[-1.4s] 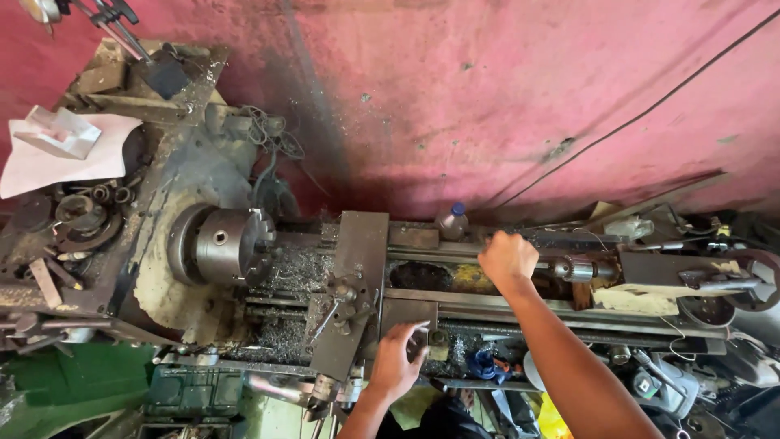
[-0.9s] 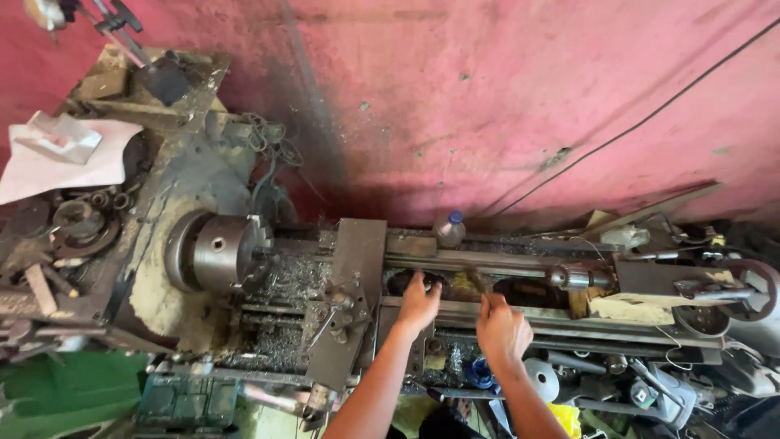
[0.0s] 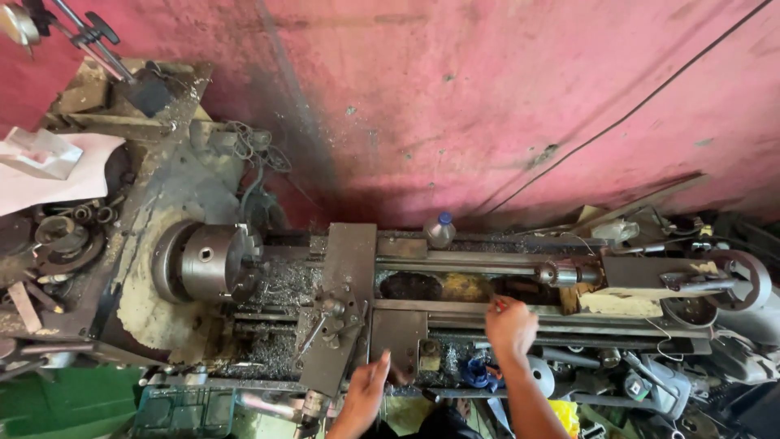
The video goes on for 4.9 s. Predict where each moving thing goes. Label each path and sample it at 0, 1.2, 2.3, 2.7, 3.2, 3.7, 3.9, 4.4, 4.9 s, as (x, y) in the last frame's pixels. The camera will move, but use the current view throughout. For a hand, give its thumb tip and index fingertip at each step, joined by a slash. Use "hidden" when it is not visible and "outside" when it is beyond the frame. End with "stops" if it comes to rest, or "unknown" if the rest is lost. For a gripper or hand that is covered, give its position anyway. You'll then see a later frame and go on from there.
small paintbrush with orange handle: (495, 301) (491, 291) (518, 305) (492, 326) (483, 336) (469, 350) (510, 330) (531, 327) (507, 324)
small dark metal cylindrical part: hidden hidden (423, 371) (458, 344) (441, 355) (423, 366) (410, 375) (418, 383) (421, 386)
left hand: (386, 358)/(402, 383) (393, 372)/(406, 402) (448, 372)/(442, 385) (474, 380)/(462, 341) (471, 368)/(465, 360) (436, 369)/(435, 364) (438, 376)/(431, 377) (441, 390)/(442, 361) (452, 387)/(437, 404)
right hand: (492, 304)/(496, 301) (480, 287)/(479, 289) (514, 323)/(513, 317) (493, 327)/(493, 329) (479, 333)/(481, 335) (465, 348)/(466, 356) (508, 340)/(508, 344) (534, 335)/(527, 331) (505, 329)/(497, 322)

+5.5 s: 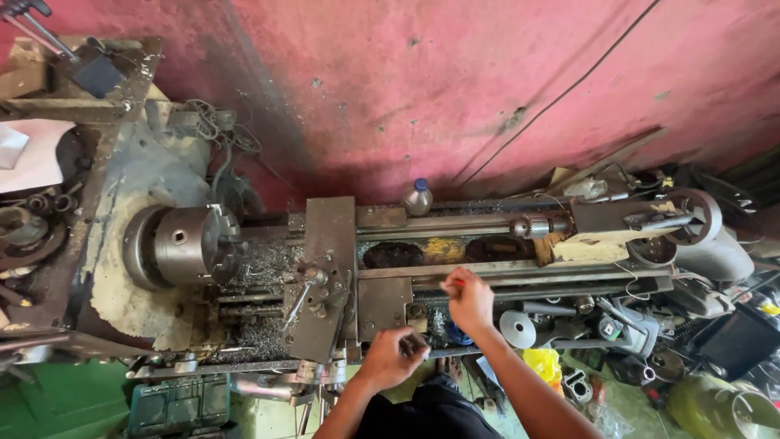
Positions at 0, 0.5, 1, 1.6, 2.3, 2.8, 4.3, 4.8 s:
small paintbrush with orange handle: (452, 285) (449, 278) (458, 292) (444, 323) (440, 319) (464, 312) (412, 297) (397, 280)
small dark metal cylindrical part: (409, 346) (403, 349) (395, 349) (402, 353) (410, 355) hidden (378, 373) (377, 364)
left hand: (429, 352)/(426, 355) (419, 358)/(419, 350) (412, 357)/(412, 350) (424, 351)/(415, 354) (406, 372)/(419, 340) (422, 353)/(430, 322) (393, 373)/(388, 364) (396, 359)/(380, 332)
right hand: (453, 287)/(446, 286) (442, 276)/(444, 271) (447, 291)/(451, 291) (439, 325)/(437, 320) (440, 312)/(440, 311) (475, 312)/(474, 309) (405, 295)/(405, 291) (390, 282)/(389, 280)

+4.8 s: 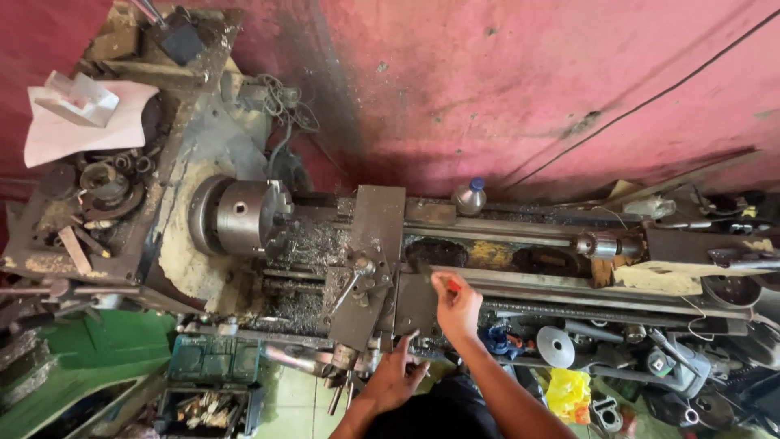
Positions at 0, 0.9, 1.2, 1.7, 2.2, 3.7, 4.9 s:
small paintbrush with orange handle: (442, 279) (442, 295) (444, 308) (450, 313) (435, 331) (466, 319) (447, 314)
small dark metal cylindrical part: (413, 361) (407, 377) (407, 373) (410, 367) (413, 369) (405, 365) (419, 368)
left hand: (434, 360)/(419, 329) (424, 388)/(422, 386) (423, 383)/(413, 352) (424, 377)/(428, 363) (428, 377)/(429, 366) (423, 367)/(406, 336) (426, 370)/(430, 367)
right hand: (435, 280)/(434, 278) (433, 295)/(429, 295) (437, 312)/(433, 315) (446, 315)/(434, 310) (450, 332)/(430, 342) (459, 316)/(457, 312) (442, 313)/(444, 318)

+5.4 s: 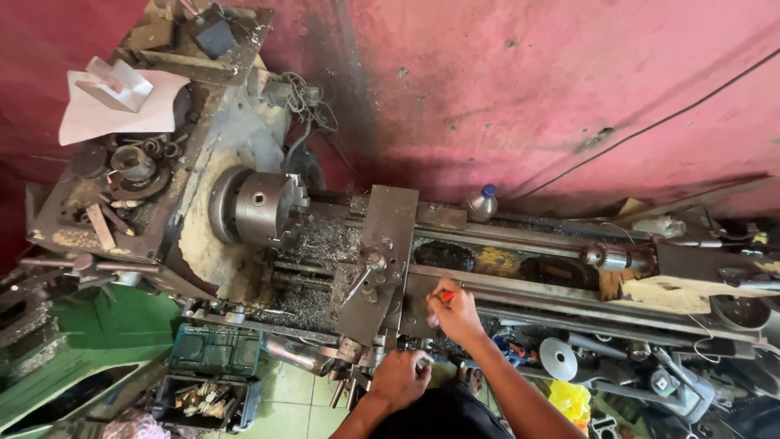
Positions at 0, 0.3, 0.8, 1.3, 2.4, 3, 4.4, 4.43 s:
small paintbrush with orange handle: (440, 300) (439, 303) (452, 326) (477, 306) (512, 285) (504, 283) (525, 278) (532, 278)
small dark metal cylindrical part: (423, 363) (413, 366) (408, 352) (419, 348) (458, 367) (456, 362) (451, 359) (451, 358)
left hand: (431, 369)/(431, 361) (427, 365)/(413, 362) (420, 358)/(411, 340) (431, 357)/(419, 335) (465, 380)/(467, 361) (463, 374)/(464, 355) (454, 368)/(458, 351) (453, 368)/(458, 352)
right hand: (433, 299)/(433, 303) (431, 297)/(430, 306) (447, 333)/(454, 337) (469, 299)/(474, 303) (501, 285)/(507, 291) (495, 286)/(497, 289) (516, 275)/(515, 273) (523, 277)/(522, 275)

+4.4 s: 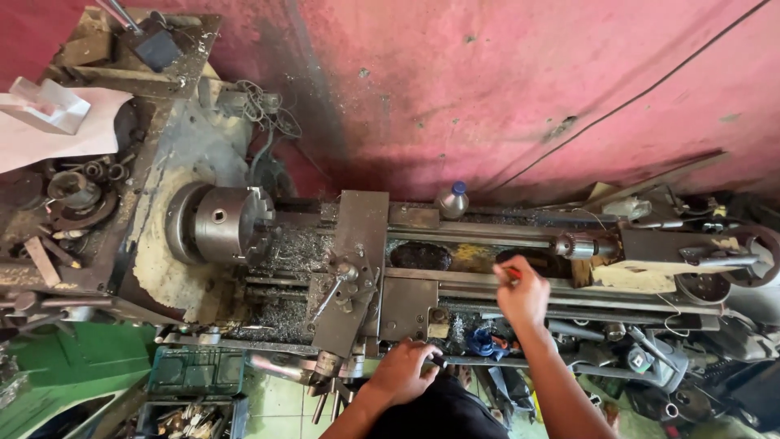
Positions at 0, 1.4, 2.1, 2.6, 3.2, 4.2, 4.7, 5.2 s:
small paintbrush with orange handle: (507, 273) (427, 244) (399, 208) (382, 211) (376, 226) (394, 178) (355, 199) (351, 208)
small dark metal cylindrical part: (433, 361) (419, 362) (420, 356) (399, 355) (275, 270) (326, 209) (318, 215) (312, 245)
left hand: (435, 371)/(439, 354) (420, 370)/(430, 354) (422, 363)/(430, 348) (409, 373)/(418, 332) (294, 257)/(309, 269) (340, 209)/(345, 206) (328, 214)/(333, 213) (329, 249)/(320, 226)
right hand: (498, 273)/(498, 272) (425, 239)/(425, 247) (393, 205)/(398, 207) (379, 205)/(383, 208) (366, 229)/(371, 232) (390, 173)/(393, 174) (359, 196)/(355, 192) (351, 206)/(347, 204)

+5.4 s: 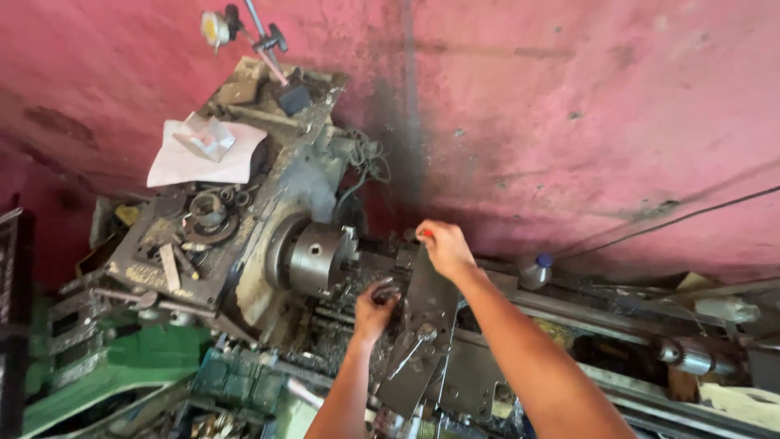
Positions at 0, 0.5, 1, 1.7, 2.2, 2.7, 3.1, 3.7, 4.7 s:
small paintbrush with orange handle: (420, 234) (425, 230) (453, 259) (496, 294) (510, 273) (490, 274) (499, 266) (501, 266) (459, 309)
small dark metal cylindrical part: (385, 294) (381, 296) (350, 327) (430, 411) (461, 438) (455, 431) (445, 427) (452, 430) (477, 438)
left hand: (401, 297)/(396, 281) (396, 301)/(394, 287) (360, 331)/(357, 313) (444, 425)/(449, 406) outside/(480, 435) (460, 438)/(469, 428) (454, 435)/(460, 425) (463, 437)/(469, 428) outside
right hand: (418, 237)/(415, 234) (422, 232)/(419, 229) (456, 240)/(453, 254) (491, 292)/(488, 289) (506, 268)/(505, 266) (485, 273)/(483, 273) (495, 263)/(492, 266) (501, 261)/(499, 263) (481, 323)/(456, 302)

